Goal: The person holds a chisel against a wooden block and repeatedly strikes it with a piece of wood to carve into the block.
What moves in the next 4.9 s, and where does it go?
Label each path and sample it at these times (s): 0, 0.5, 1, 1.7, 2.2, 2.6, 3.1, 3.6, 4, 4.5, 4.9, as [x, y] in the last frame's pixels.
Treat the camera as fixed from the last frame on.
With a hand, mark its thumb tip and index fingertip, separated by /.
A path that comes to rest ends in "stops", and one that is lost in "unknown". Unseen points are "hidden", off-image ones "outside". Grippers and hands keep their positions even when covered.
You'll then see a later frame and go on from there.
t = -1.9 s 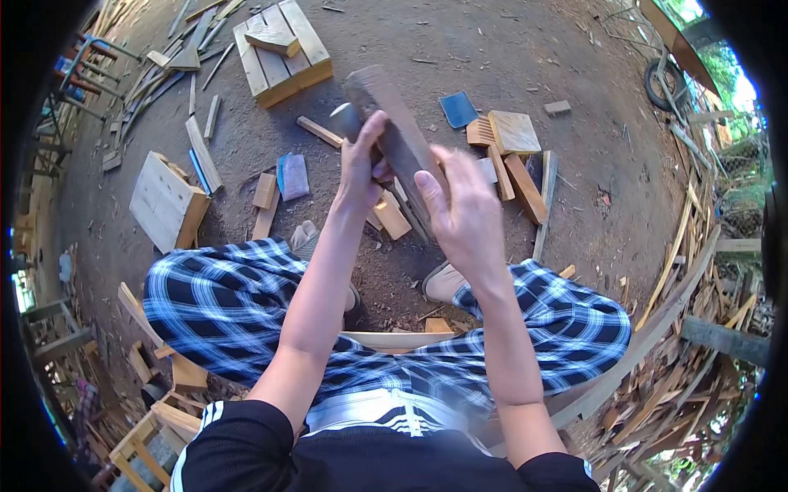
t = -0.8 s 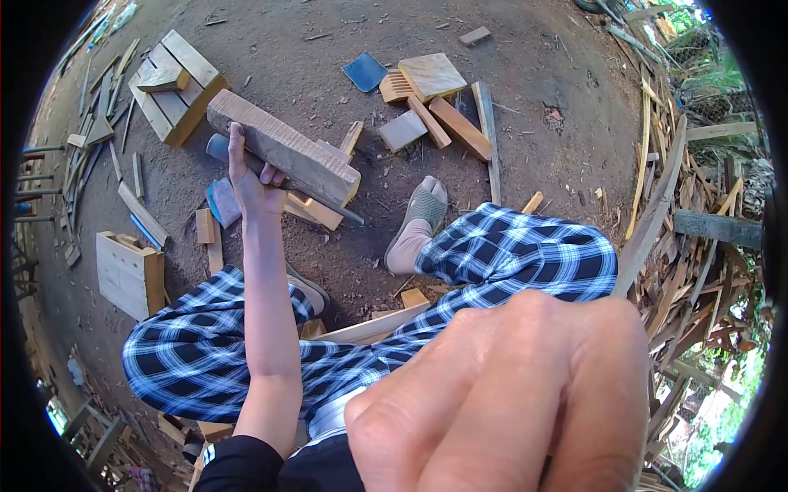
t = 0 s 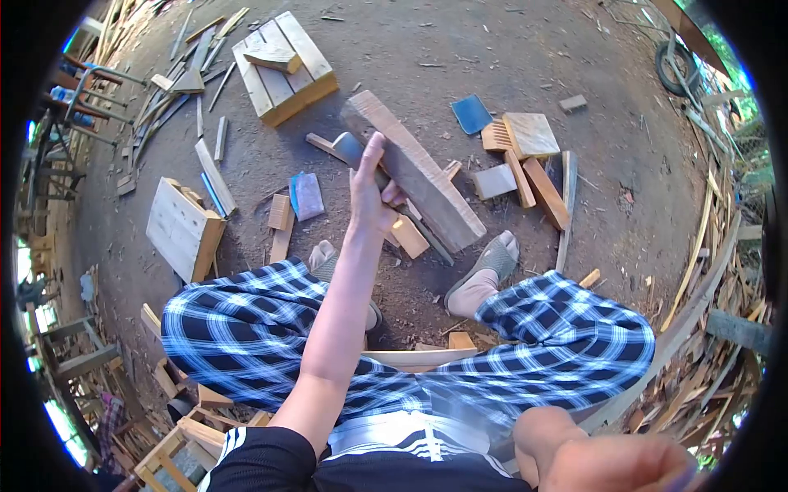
chisel with pale round handle: [388, 188] [421, 182] [364, 224] [470, 205] [512, 186] [499, 149] [485, 187] [503, 226] [499, 239] [399, 176] [293, 151]
long dark wooden striking block: [414, 170] [466, 182] [580, 203] [689, 242] [696, 241] [688, 242] [687, 247] [683, 252] [683, 255] [679, 258] [677, 249]
short flat wooden plank with a nail: [520, 177] [520, 177] [520, 177] [520, 177] [521, 168] [538, 160] [525, 169] [480, 174] [474, 189] [393, 139] [284, 111]
left hand: [370, 136]/[392, 148] [468, 179]/[459, 161] [383, 220]/[408, 196] [498, 211]/[510, 198] [532, 194]/[534, 190] [530, 135]/[520, 140] [501, 142]/[502, 154] [503, 171]/[521, 170] [495, 183]/[515, 182] [373, 122]/[386, 126] [256, 133]/[266, 130]

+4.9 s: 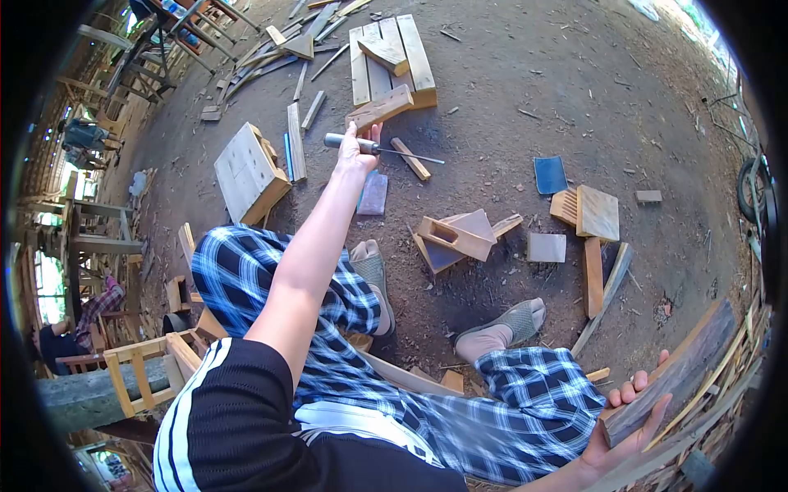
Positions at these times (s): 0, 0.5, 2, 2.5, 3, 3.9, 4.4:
chisel with pale round handle: [376, 149] [356, 104] [541, 247] [526, 252] [518, 255] [400, 253] [440, 215]
long dark wooden striking block: [677, 375] [664, 345] [672, 362] [668, 370] [667, 371] [659, 375] [657, 374]
short flat wooden plank with a nail: [379, 109] [376, 77] [367, 91] stops
rectangular wooden block with marked outline: [547, 247] [547, 247] [549, 258] [563, 254] [554, 252] [451, 235] [464, 230]
wooden piece with a cut slot: [456, 239] [456, 239] [456, 239] [484, 301] [475, 310] stops
left hand: [348, 119]/[358, 120] [352, 75]/[349, 84] [545, 261]/[543, 241] [563, 233]/[556, 251] [552, 227]/[556, 257] [436, 242]/[426, 235] [476, 220]/[462, 210]
right hand: [670, 391]/[668, 356] [660, 350]/[656, 333] [676, 389]/[658, 352] [675, 393]/[657, 356] [674, 393]/[658, 356] [664, 390]/[653, 354] [663, 390]/[651, 355]

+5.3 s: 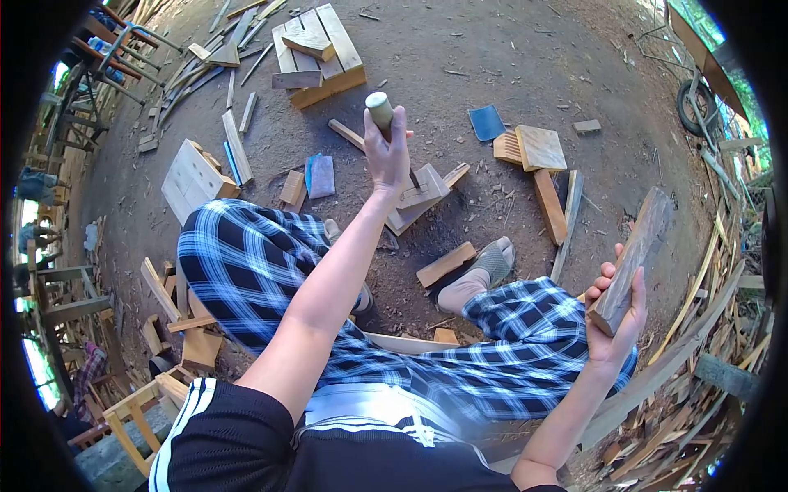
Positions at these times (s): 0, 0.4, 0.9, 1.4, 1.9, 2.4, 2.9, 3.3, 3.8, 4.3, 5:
chisel with pale round handle: [392, 135] [391, 141] [422, 159] [422, 160] [400, 144] [350, 141] [344, 154] [345, 169] [351, 184] [393, 204] [393, 205]
long dark wooden striking block: [633, 260] [623, 256] [484, 128] [421, 132] [452, 183] [471, 208] [466, 211] [464, 211] [460, 212] [384, 190] [384, 185]
left hand: [396, 107]/[391, 111] [407, 113]/[389, 117] [446, 148]/[424, 134] [449, 152]/[428, 133] [417, 123]/[400, 121] [352, 112]/[344, 121] [342, 112]/[348, 139] [339, 127]/[349, 151] [354, 148]/[362, 165] [418, 175]/[412, 188] [419, 177]/[411, 187]
right hand: [644, 269]/[622, 246] [620, 268]/[608, 250] [475, 188]/[492, 164] [426, 181]/[446, 164] [455, 206]/[465, 195] [475, 225]/[471, 222] [468, 229]/[466, 227] [466, 230]/[464, 232] [462, 230]/[463, 234] [411, 249]/[426, 185] [393, 271]/[411, 202]

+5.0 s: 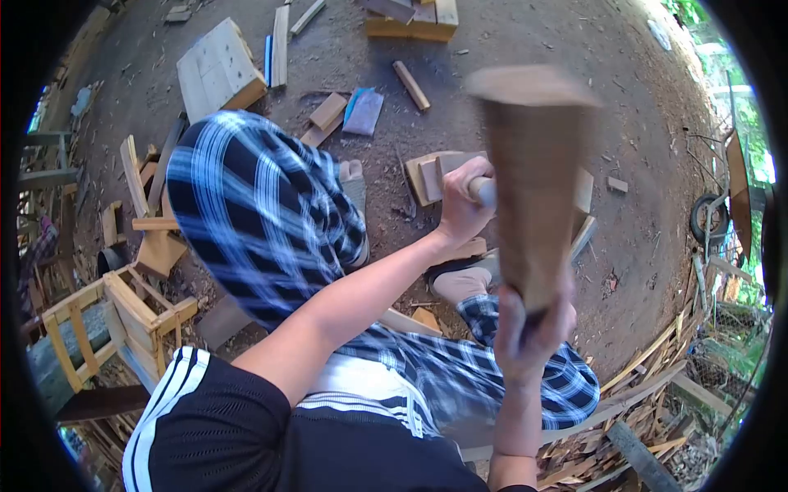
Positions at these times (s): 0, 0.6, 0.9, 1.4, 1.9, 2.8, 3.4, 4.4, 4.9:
chisel with pale round handle: [473, 189] [398, 136] [421, 120] [521, 174] [525, 210] [512, 211] [508, 194] stops
long dark wooden striking block: [534, 191] [514, 219] [536, 223] [549, 228] [572, 241] [568, 237] [589, 239] [556, 222] [623, 260]
left hand: [512, 177]/[499, 181] [392, 98]/[396, 119] [418, 73]/[418, 89] [572, 195]/[553, 161] [556, 230]/[553, 214] [537, 240]/[534, 218] [545, 213]/[523, 199] [533, 231]/[521, 206] [529, 220]/[517, 199]
right hand: [500, 277]/[558, 225] [508, 253]/[505, 237] [527, 252]/[519, 242] [539, 254]/[532, 241] [567, 265]/[555, 257] [560, 262]/[553, 253] [577, 267]/[570, 255] [526, 275]/[549, 255] [549, 304]/[568, 278]

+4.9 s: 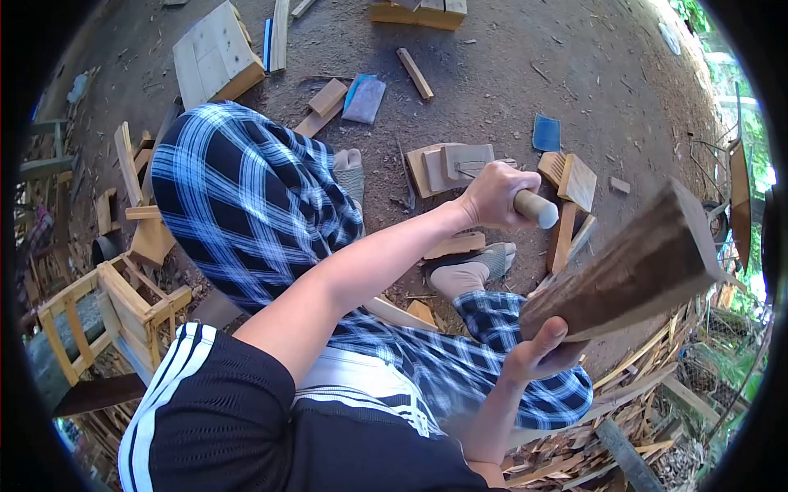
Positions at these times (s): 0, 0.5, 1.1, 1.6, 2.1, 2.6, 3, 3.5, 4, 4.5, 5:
chisel with pale round handle: [507, 194] [474, 123] [523, 188] [523, 195] [520, 189] [518, 188] [518, 188] [520, 188] [465, 115] [517, 186] [519, 199]
long dark wooden striking block: [628, 273] [571, 241] [579, 255] [576, 248] [640, 280] [580, 216] [590, 220] [585, 224] [578, 248] [578, 248] [584, 244]
left hand: [532, 221]/[521, 198] [510, 107]/[506, 120] [556, 202]/[545, 194] [560, 204]/[542, 201] [557, 196]/[543, 193] [555, 199]/[542, 195] [554, 197]/[544, 191] [550, 196]/[542, 190] [497, 87]/[492, 109] [554, 194]/[536, 191] [554, 207]/[541, 203]
right hand: [551, 312]/[571, 285] [540, 283]/[548, 266] [562, 288]/[558, 273] [559, 282]/[558, 267] [606, 314]/[602, 286] [562, 269]/[576, 257] [561, 272]/[572, 259] [557, 268]/[560, 249] [560, 283]/[551, 270] [563, 283]/[553, 269] [572, 280]/[566, 263]

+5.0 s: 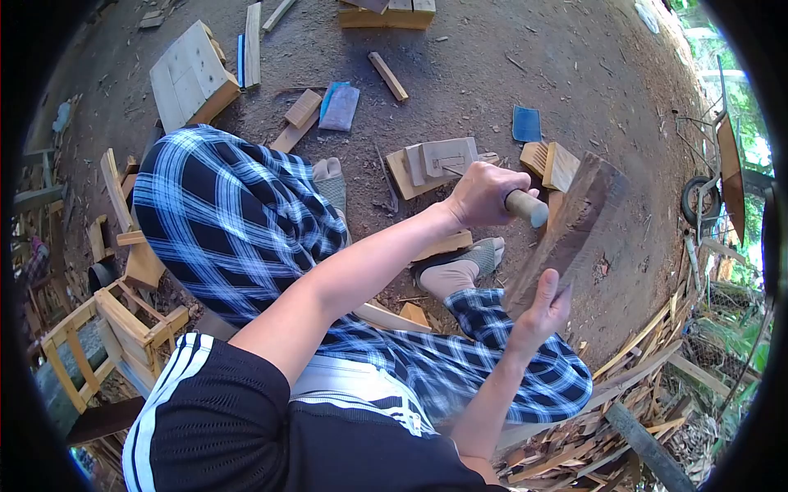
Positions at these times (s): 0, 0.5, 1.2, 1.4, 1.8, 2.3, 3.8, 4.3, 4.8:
chisel with pale round handle: [497, 194] [495, 195] [496, 196] [492, 190] [505, 198] [526, 176] [529, 170] [527, 169] [522, 161]
long dark wooden striking block: [568, 234] [589, 231] [568, 237] [546, 232] [575, 257] [584, 261] [627, 242] [602, 220] [592, 229]
left hand: [534, 199]/[520, 196] [530, 201]/[514, 199] [529, 203]/[516, 199] [536, 203]/[523, 199] [541, 206]/[530, 201] [554, 195]/[561, 175] [554, 185]/[562, 165] [553, 182]/[559, 163] [554, 170]/[553, 150]
right hand: [557, 272]/[551, 254] [558, 280]/[569, 266] [531, 294]/[540, 276] [520, 287]/[532, 274] [550, 296]/[541, 280] [561, 292]/[552, 279] [606, 274]/[592, 257] [591, 243]/[583, 246] [579, 256]/[568, 245]

